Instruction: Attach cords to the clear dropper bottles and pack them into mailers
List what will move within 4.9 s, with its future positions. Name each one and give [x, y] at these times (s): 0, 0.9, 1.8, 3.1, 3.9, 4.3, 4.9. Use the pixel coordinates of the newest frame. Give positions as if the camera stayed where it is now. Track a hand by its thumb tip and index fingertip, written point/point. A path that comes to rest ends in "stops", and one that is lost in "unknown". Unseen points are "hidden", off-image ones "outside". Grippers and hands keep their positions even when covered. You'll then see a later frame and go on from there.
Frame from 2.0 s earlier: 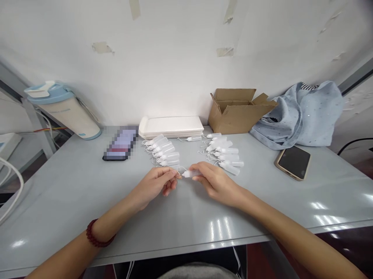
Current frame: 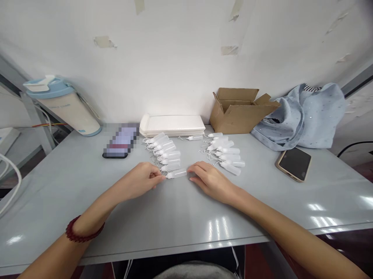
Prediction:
clear dropper bottle with white cap and cord: hidden hidden [216, 150] [198, 167] [195, 169] [194, 172] [194, 172]
left hand: [168, 177]/[154, 188] [173, 180]/[156, 189] [176, 180]/[164, 193] [181, 175]/[181, 184] [181, 174]/[180, 185] [183, 176]/[178, 189] [184, 176]/[180, 189]
right hand: [192, 177]/[188, 175] [213, 154]/[209, 149] [216, 152]/[209, 148] [201, 162]/[198, 168] [198, 166]/[194, 171] [196, 169]/[193, 173] [195, 169]/[192, 172]

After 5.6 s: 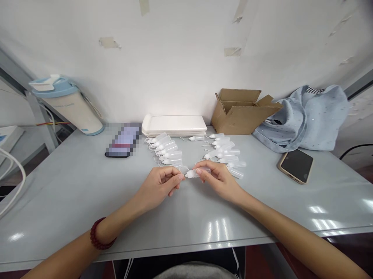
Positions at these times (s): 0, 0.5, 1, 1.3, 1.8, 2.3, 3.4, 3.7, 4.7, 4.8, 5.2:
clear dropper bottle with white cap and cord: [195, 173] [194, 174] [181, 160] [177, 159] stops
clear dropper bottle with white cap and cord: hidden hidden hidden hidden hidden [213, 154] [198, 161] [198, 163] [196, 167] stops
left hand: [185, 175]/[181, 186] [185, 177]/[181, 187] [169, 166]/[168, 170] [166, 166]/[166, 170] [163, 166]/[163, 168] [161, 160]/[160, 166] [180, 171]/[181, 167] [180, 173]/[182, 177] [181, 170]/[177, 184] stops
right hand: [197, 170]/[193, 173] [196, 171]/[192, 174] [202, 165]/[198, 157] [198, 171]/[190, 161] [198, 173]/[189, 164] [226, 155]/[209, 151] [209, 159]/[201, 157] [208, 160]/[199, 158] [206, 163]/[198, 162] [205, 165]/[198, 163] [204, 168]/[196, 166]

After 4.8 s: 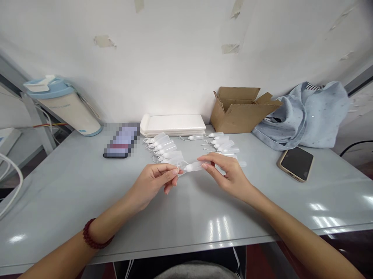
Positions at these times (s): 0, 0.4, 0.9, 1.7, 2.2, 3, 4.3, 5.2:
clear dropper bottle with white cap and cord: [194, 167] [194, 169] [191, 170] [192, 167] [192, 170] [192, 167] [180, 166] [180, 167]
left hand: [179, 170]/[176, 184] [180, 171]/[178, 184] [180, 172]/[178, 184] [180, 170]/[178, 181] [181, 173]/[178, 185] [176, 165]/[175, 181] [168, 171]/[164, 179] [172, 168]/[166, 180]
right hand: [204, 164]/[197, 162] [202, 168]/[195, 166] [201, 169]/[193, 168] [201, 165]/[196, 164] [199, 168]/[194, 167] [200, 165]/[196, 164] [195, 170]/[187, 165] [222, 164]/[222, 163]

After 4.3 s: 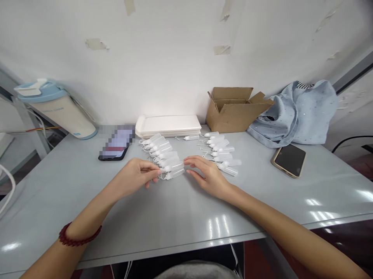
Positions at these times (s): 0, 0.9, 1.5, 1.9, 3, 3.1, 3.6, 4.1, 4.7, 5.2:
clear dropper bottle with white cap and cord: [228, 170] [227, 169] [226, 169] [216, 166] [207, 174] [205, 177] [203, 178] [199, 180] stops
left hand: [164, 171]/[160, 180] [167, 168]/[161, 180] [175, 177]/[165, 191] [176, 178]/[168, 191] [177, 176]/[176, 182] [176, 175]/[178, 177] [176, 175]/[178, 187] [181, 179]/[181, 188] [181, 177]/[177, 190] [181, 178]/[176, 192]
right hand: [190, 170]/[183, 165] [218, 163]/[218, 162] [226, 170]/[226, 170] [216, 167]/[215, 168] [206, 173]/[200, 163] [205, 178]/[198, 168] [203, 183]/[196, 175] [199, 185]/[195, 180] stops

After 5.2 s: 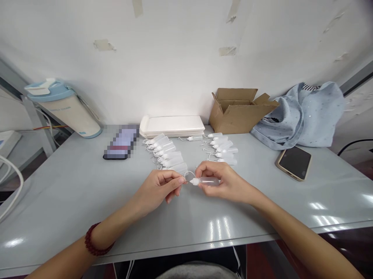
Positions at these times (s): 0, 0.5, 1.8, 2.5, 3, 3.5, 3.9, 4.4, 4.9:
clear dropper bottle with white cap and cord: [203, 181] [200, 182] [191, 176] [190, 176] [190, 174] [191, 178] [176, 155] stops
left hand: [185, 178]/[180, 192] [185, 178]/[183, 188] [177, 172]/[175, 184] [178, 172]/[174, 186] [179, 172]/[175, 183] [181, 177]/[177, 188] [165, 156]/[162, 168] [163, 155]/[162, 154] [164, 158]/[164, 156]
right hand: [201, 186]/[199, 182] [199, 186]/[198, 183] [195, 182]/[186, 175] [195, 183]/[188, 174] [197, 180]/[189, 173] [196, 182]/[188, 176] [202, 167]/[196, 158] [213, 164]/[212, 161] [215, 169]/[213, 169]

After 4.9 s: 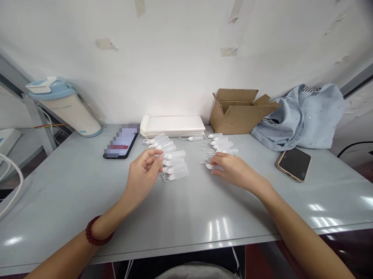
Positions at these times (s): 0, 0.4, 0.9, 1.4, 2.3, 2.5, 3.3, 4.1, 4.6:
clear dropper bottle with white cap and cord: [216, 167] [210, 169] [208, 174] [203, 182] [203, 183] [203, 183] [202, 183] [201, 183] [200, 185]
left hand: [164, 158]/[164, 156] [176, 169]/[177, 167] [184, 177]/[183, 184] [185, 175]/[181, 187] [186, 175]/[180, 189] [185, 174]/[179, 188] [186, 177]/[184, 188] [184, 175]/[186, 187] [187, 182]/[184, 191]
right hand: [215, 170]/[213, 169] [207, 173]/[207, 171] [205, 178]/[203, 177] [200, 186]/[200, 185] [200, 188]/[199, 186] [201, 187]/[199, 186] [200, 188]/[196, 185] [198, 189]/[193, 186] [199, 190]/[192, 188]

